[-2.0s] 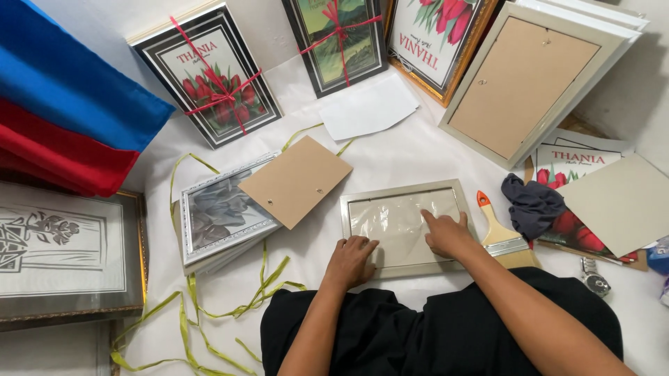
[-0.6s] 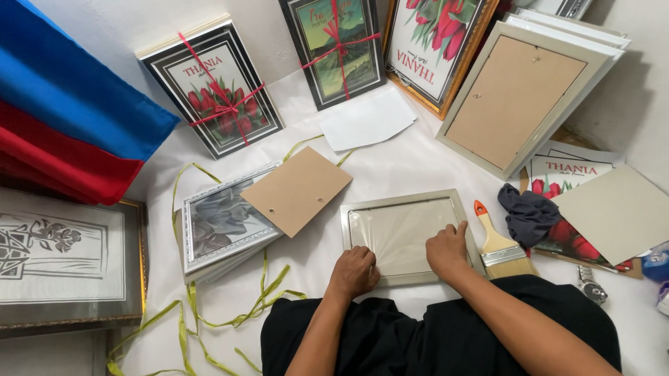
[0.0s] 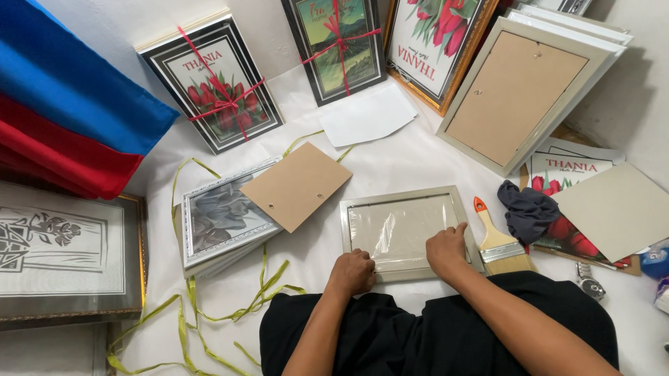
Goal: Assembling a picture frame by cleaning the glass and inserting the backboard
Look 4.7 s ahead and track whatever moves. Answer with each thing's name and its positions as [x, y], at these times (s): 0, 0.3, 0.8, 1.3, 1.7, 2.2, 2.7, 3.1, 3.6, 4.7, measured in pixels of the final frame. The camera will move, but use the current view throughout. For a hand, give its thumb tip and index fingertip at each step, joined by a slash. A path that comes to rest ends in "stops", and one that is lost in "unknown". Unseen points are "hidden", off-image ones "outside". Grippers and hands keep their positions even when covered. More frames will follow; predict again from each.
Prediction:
paintbrush with orange-tipped handle: [500, 244] [500, 244] [500, 244] [500, 244] [500, 244] [500, 244] [500, 244] [500, 244] [500, 244] [402, 237]
left hand: [372, 273]/[367, 270] [383, 288]/[381, 253] [383, 286]/[384, 256] [387, 285]/[394, 257] [386, 283]/[393, 262] [395, 288]/[395, 259] [394, 284]/[392, 256] [393, 276]/[387, 263] [393, 272]/[389, 258] [389, 278]/[390, 272]
right hand: [439, 248]/[443, 250] [426, 252]/[432, 243] [417, 272]/[414, 246] [418, 272]/[415, 243] [411, 277]/[406, 245] [408, 266]/[414, 253] [414, 229]/[430, 199] [370, 233]/[374, 214] [389, 256]/[391, 259] [409, 231]/[413, 230]

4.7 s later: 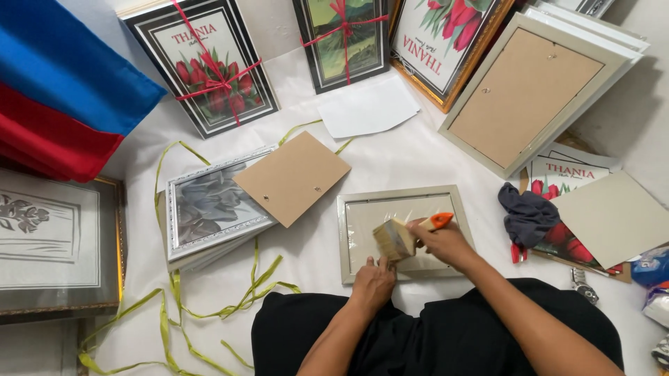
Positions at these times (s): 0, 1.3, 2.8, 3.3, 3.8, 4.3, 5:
silver picture frame with clear pane: [406, 234] [404, 233] [406, 238] [406, 238] [406, 238] [408, 233] [418, 180]
brown backboard: [293, 179] [293, 179] [290, 181] [311, 168] [412, 183] [462, 152] [550, 129]
paintbrush with orange-tipped handle: [405, 235] [518, 243] [518, 249] stops
left hand: [385, 276]/[387, 269] [383, 272]/[382, 262] [282, 215]/[283, 225] [292, 216]/[293, 215] [366, 235]/[361, 226] [401, 272]/[401, 250] [395, 181]/[389, 167]
right hand: [411, 229]/[414, 229] [488, 224]/[495, 212] [445, 241]/[456, 227] [426, 212]/[437, 199] [473, 190]/[475, 184] [511, 188]/[518, 191] [571, 199]/[562, 192]

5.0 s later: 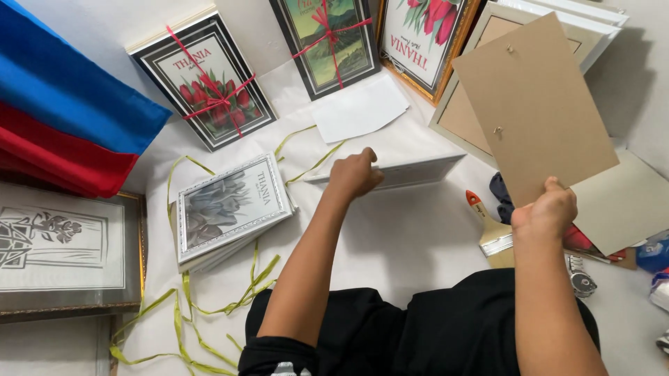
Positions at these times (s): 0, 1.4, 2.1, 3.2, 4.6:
silver picture frame with clear pane: [397, 172] [392, 229] [378, 229] [397, 223] [392, 249]
brown backboard: [535, 110] [441, 158] [417, 219] [409, 299] [388, 196]
left hand: [375, 176]/[370, 162] [384, 280]/[388, 258] [347, 245]/[313, 245] [353, 261]/[352, 248] [330, 225]/[326, 205]
right hand: [557, 181]/[550, 174] [487, 175]/[484, 175] [453, 187]/[460, 210] [401, 238]/[436, 245] [439, 205]/[445, 190]

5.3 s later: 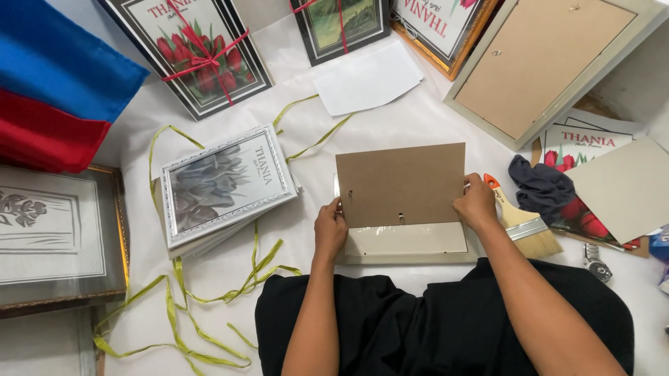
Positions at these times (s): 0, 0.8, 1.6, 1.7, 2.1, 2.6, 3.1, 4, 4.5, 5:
silver picture frame with clear pane: [405, 234] [407, 216] [405, 211] [404, 212] [404, 213] [405, 213] [404, 213] [405, 216] [406, 218] [406, 206]
brown backboard: [401, 186] [404, 203] [402, 209] [403, 210] [402, 211] [403, 211] [403, 212] [404, 215] [405, 217] [404, 207]
left hand: [338, 216]/[341, 199] [346, 229]/[344, 214] [349, 242]/[344, 221] [348, 242]/[343, 221] [351, 238]/[343, 223] [348, 240]/[344, 225] [347, 238]/[345, 230] [354, 230]/[332, 221] [357, 223]/[337, 224] [351, 214]/[332, 214]
right hand: [461, 201]/[461, 188] [468, 219]/[469, 206] [462, 230]/[464, 213] [463, 230]/[464, 213] [459, 229]/[462, 217] [461, 221]/[463, 212] [457, 224]/[464, 218] [446, 230]/[460, 221] [445, 220]/[473, 200] [450, 185]/[476, 185]

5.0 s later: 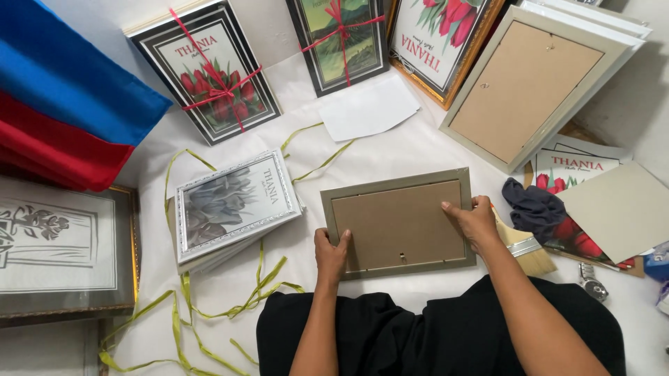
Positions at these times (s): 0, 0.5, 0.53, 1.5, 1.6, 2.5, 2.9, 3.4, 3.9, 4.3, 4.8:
silver picture frame with clear pane: [399, 223] [411, 264] [412, 264] [414, 277] [414, 278] [400, 226] [400, 222] [400, 225] [400, 228] [413, 257] [413, 257]
brown backboard: [398, 225] [408, 244] [408, 244] [409, 252] [409, 250] [401, 238] [402, 238] [402, 239] [403, 242] [404, 242] [390, 219]
left hand: [348, 231]/[331, 232] [355, 235]/[342, 244] [352, 234]/[341, 246] [344, 235]/[344, 249] [338, 236]/[342, 245] [351, 227]/[340, 218] [358, 232]/[341, 221] [355, 225]/[345, 219] [351, 222]/[347, 219] [345, 225]/[348, 225] [320, 233]/[326, 228]
right hand: [440, 204]/[465, 204] [459, 203]/[466, 202] [460, 203]/[467, 202] [462, 208]/[470, 208] [451, 211]/[492, 191] [432, 220]/[443, 193] [433, 221]/[442, 197] [439, 221]/[445, 200] [442, 224]/[447, 204] [444, 221]/[463, 200] [451, 231]/[452, 222]

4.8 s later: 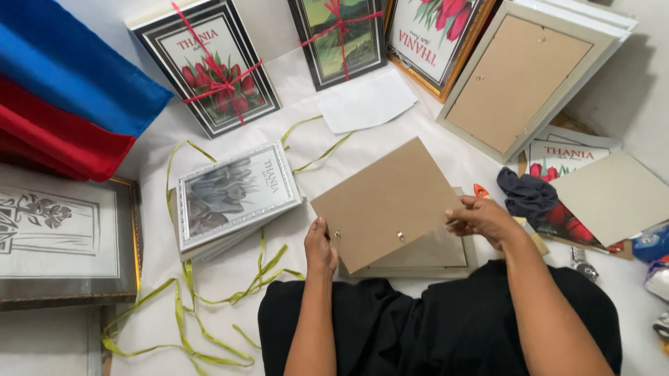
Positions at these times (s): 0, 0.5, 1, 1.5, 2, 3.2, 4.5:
silver picture frame with clear pane: [423, 254] [398, 236] [403, 235] [405, 233] [404, 229] stops
brown backboard: [388, 205] [425, 161] [404, 220] [408, 227] stops
left hand: [319, 219]/[325, 215] [423, 281]/[407, 245] [431, 297]/[416, 265] [432, 298]/[414, 272] [429, 294]/[414, 273] [429, 296]/[415, 274] [367, 272]/[345, 240]
right hand: [447, 214]/[447, 207] [491, 188]/[484, 187] [463, 237]/[465, 232] [466, 246]/[476, 233] [462, 249]/[467, 239] [433, 265]/[425, 235] [425, 262]/[415, 244]

